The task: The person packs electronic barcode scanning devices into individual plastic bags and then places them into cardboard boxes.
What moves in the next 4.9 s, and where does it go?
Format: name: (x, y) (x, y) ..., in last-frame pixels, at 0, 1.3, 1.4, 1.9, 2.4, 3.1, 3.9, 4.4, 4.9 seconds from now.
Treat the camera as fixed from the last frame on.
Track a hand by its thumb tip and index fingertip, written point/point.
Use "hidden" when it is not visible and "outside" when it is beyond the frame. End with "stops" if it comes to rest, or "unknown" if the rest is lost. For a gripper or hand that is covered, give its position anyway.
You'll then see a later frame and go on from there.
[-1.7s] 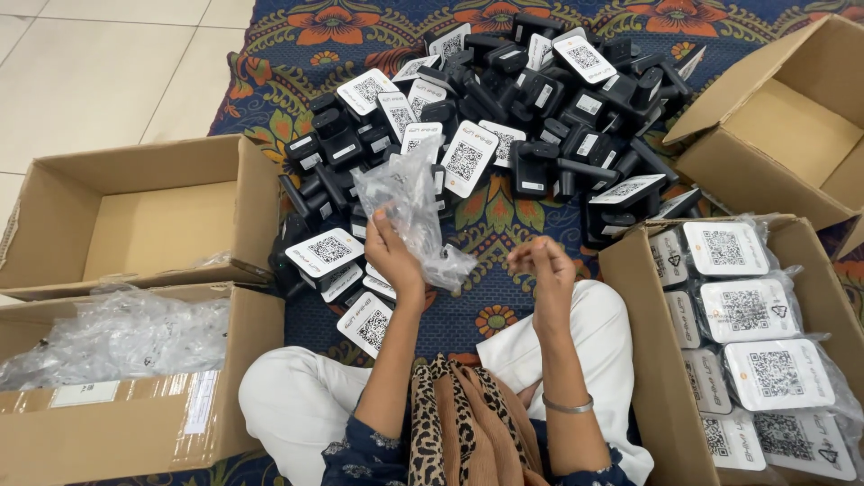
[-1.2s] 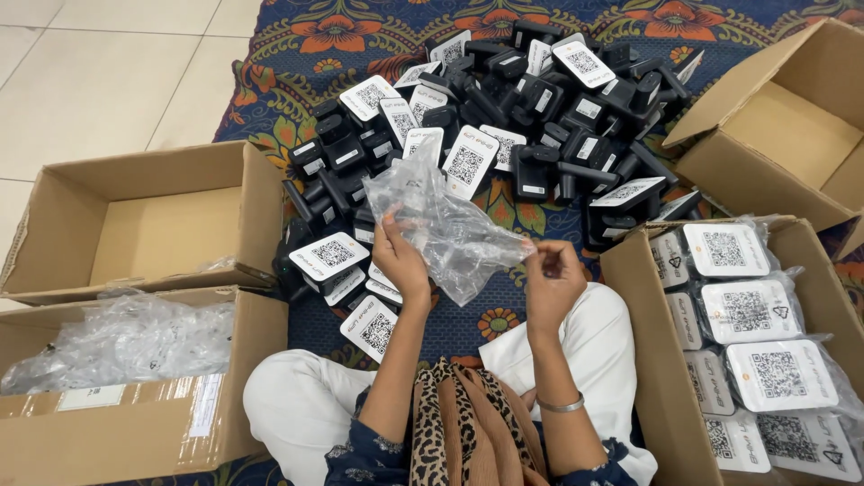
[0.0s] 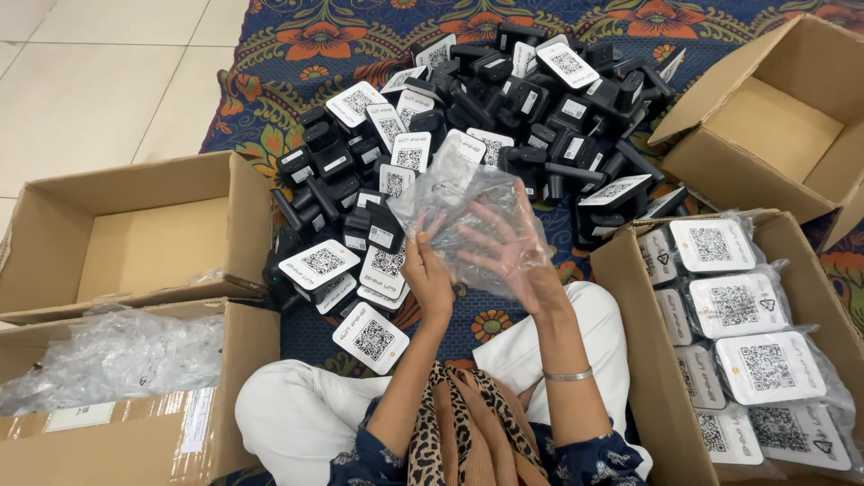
clear plastic bag: (479, 227) (396, 197) (379, 196) (356, 213) (381, 213) (415, 180) (491, 199) (488, 208) (503, 236)
black device with white QR plate: (456, 159) (456, 159) (456, 159) (453, 170) (464, 196) (571, 199) (567, 225) (547, 224) (500, 238)
left hand: (426, 233)/(426, 212) (352, 223)/(353, 204) (332, 225)/(332, 205) (316, 236)/(311, 218) (354, 243)/(339, 229) (367, 204)/(363, 169) (482, 211)/(505, 173) (520, 265)/(554, 219) (540, 272)/(569, 224)
right hand: (531, 248)/(515, 182) (438, 261)/(434, 256) (423, 257)/(424, 248) (425, 217)/(428, 235) (439, 238)/(433, 242) (595, 213)/(573, 217) (593, 224)/(571, 220) (551, 253)/(548, 239) (523, 255)/(522, 243)

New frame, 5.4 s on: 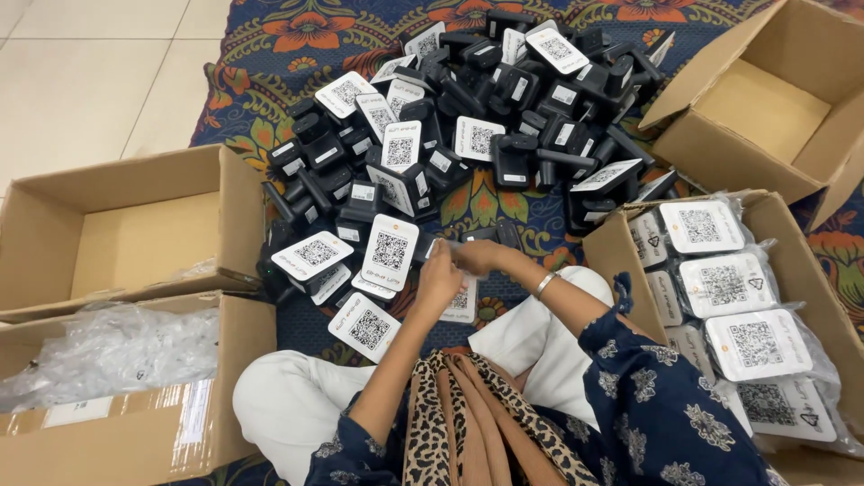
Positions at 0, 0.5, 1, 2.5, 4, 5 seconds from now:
clear plastic bag: (456, 281) (453, 281) (454, 272) (518, 249) (812, 365) (827, 342)
black device with white QR plate: (456, 297) (448, 300) (453, 298) (554, 240) outside outside
bagged QR device: (723, 423) (723, 423) (723, 423) (723, 423) (735, 407) (715, 421)
left hand: (451, 264)/(444, 237) (429, 250)/(436, 243) (412, 249)/(400, 240) (497, 233)/(495, 237) (765, 368)/(749, 354) (776, 347)/(769, 330)
right hand: (464, 270)/(461, 266) (498, 284)/(483, 272) (495, 261)/(500, 230) (553, 242)/(572, 226) (673, 401)/(692, 382) (705, 412)/(726, 401)

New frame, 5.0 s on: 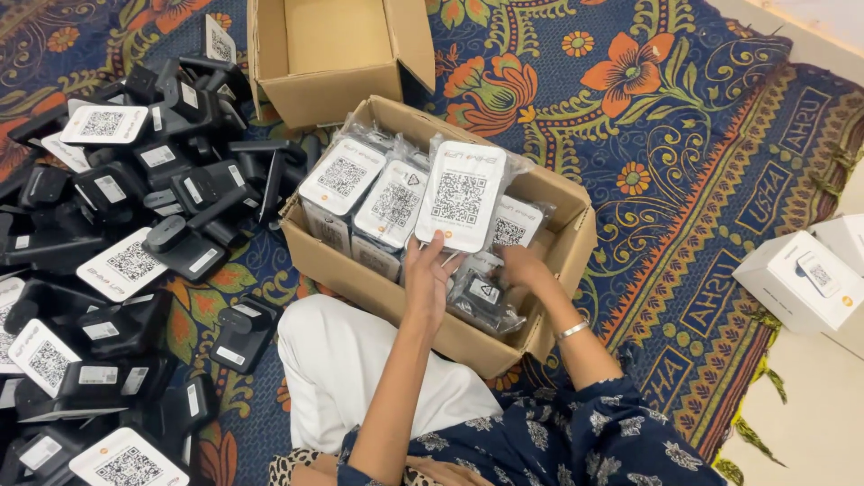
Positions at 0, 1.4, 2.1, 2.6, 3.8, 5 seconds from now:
clear plastic bag: (463, 196) (456, 192) (457, 194) (458, 196) (492, 210) (535, 269)
black device with white QR plate: (459, 197) (452, 193) (453, 195) (454, 197) (488, 213) (530, 272)
left hand: (439, 235)/(434, 217) (430, 231)/(424, 212) (429, 233)/(425, 214) (432, 233)/(428, 215) (457, 242)/(451, 224) (469, 278)/(480, 251)
right hand: (490, 273)/(495, 250) (476, 274)/(484, 251) (503, 274)/(494, 238) (505, 246)/(500, 214) (543, 203)/(533, 190) (539, 267)/(542, 233)

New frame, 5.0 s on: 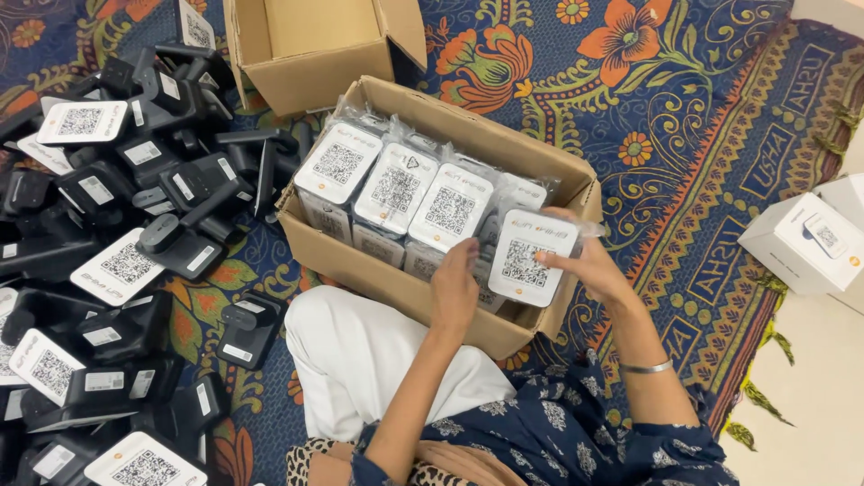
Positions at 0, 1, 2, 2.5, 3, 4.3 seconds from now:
clear plastic bag: (536, 257) (500, 247) (499, 238) (500, 234) (503, 219) (505, 239)
black device with white QR plate: (531, 259) (500, 247) (499, 238) (500, 234) (503, 217) (505, 237)
left hand: (467, 267)/(478, 239) (523, 318)/(491, 260) (522, 314)/(492, 258) (509, 304)/(491, 257) (498, 267)/(489, 257) (519, 243)/(491, 215)
right hand: (540, 255)/(542, 218) (499, 240)/(509, 189) (521, 260)/(482, 232) (524, 278)/(476, 229) (520, 222)/(507, 187) (516, 189)/(529, 181)

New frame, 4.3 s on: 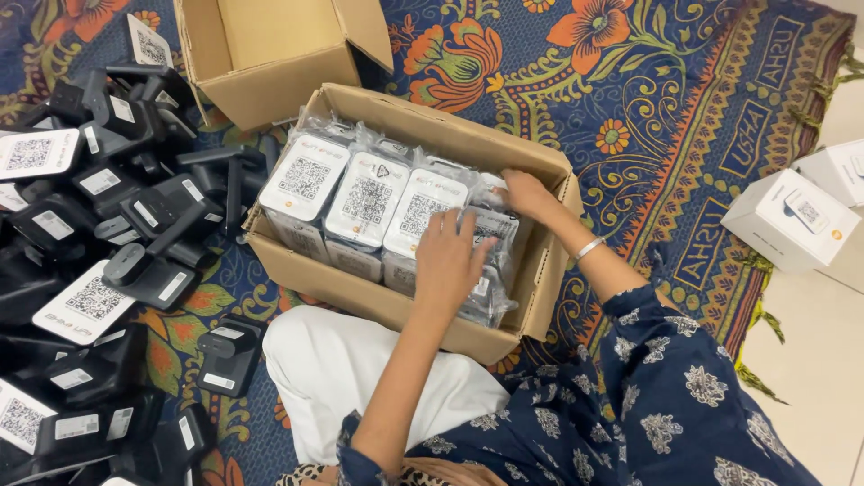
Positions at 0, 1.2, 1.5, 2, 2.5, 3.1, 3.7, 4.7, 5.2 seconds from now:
clear plastic bag: (489, 240) (476, 233) (479, 239) (494, 234) (490, 228) (489, 228) (496, 225) stops
left hand: (499, 248)/(468, 222) (442, 222)/(443, 173) (450, 226)/(447, 177) (449, 231)/(446, 181) (466, 286)/(461, 264) (448, 303)/(460, 280) (446, 296)/(453, 275) (457, 298)/(443, 281) (309, 317)/(300, 296)
right hand: (494, 188)/(507, 179) (479, 224)/(481, 188) (488, 227)/(497, 191) (470, 264)/(490, 242) (471, 258)/(473, 238) (474, 258)/(476, 239) (470, 299)/(474, 247) (471, 301)/(481, 245) (308, 318)/(290, 293)

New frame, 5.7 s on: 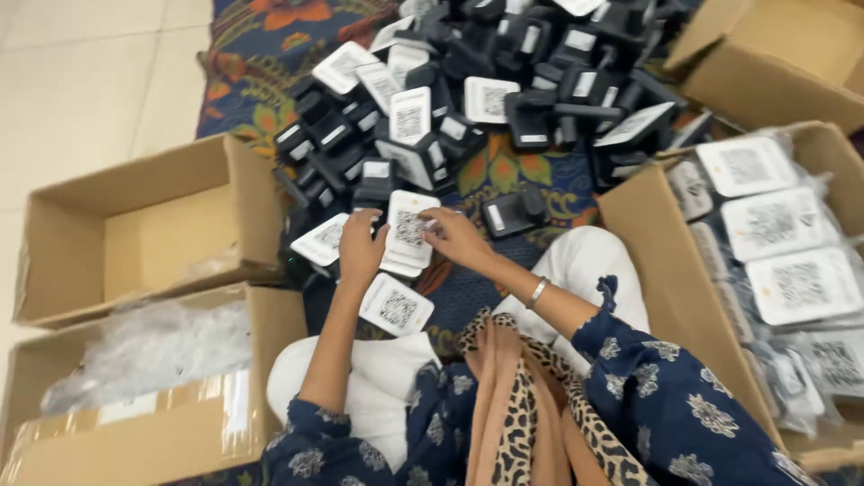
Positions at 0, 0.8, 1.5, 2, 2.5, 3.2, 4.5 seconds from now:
clear plastic bag: hidden (200, 312) (350, 179) (396, 197) (421, 221) (363, 218) (374, 210)
black device with small label: (514, 212) (514, 212) (514, 212) (514, 212) (514, 212) (514, 212) (492, 207)
left hand: (389, 226)/(379, 213) (179, 295)/(161, 289) (361, 215)/(374, 188) (429, 271)/(444, 244) (355, 210)/(346, 193) (301, 197)/(280, 195) (366, 225)/(354, 190)
right hand: (420, 237)/(417, 217) (246, 329)/(235, 314) (398, 213)/(395, 205) (407, 208)/(383, 192) (380, 208)/(369, 193) (403, 205)/(407, 174) (479, 240)/(466, 197)

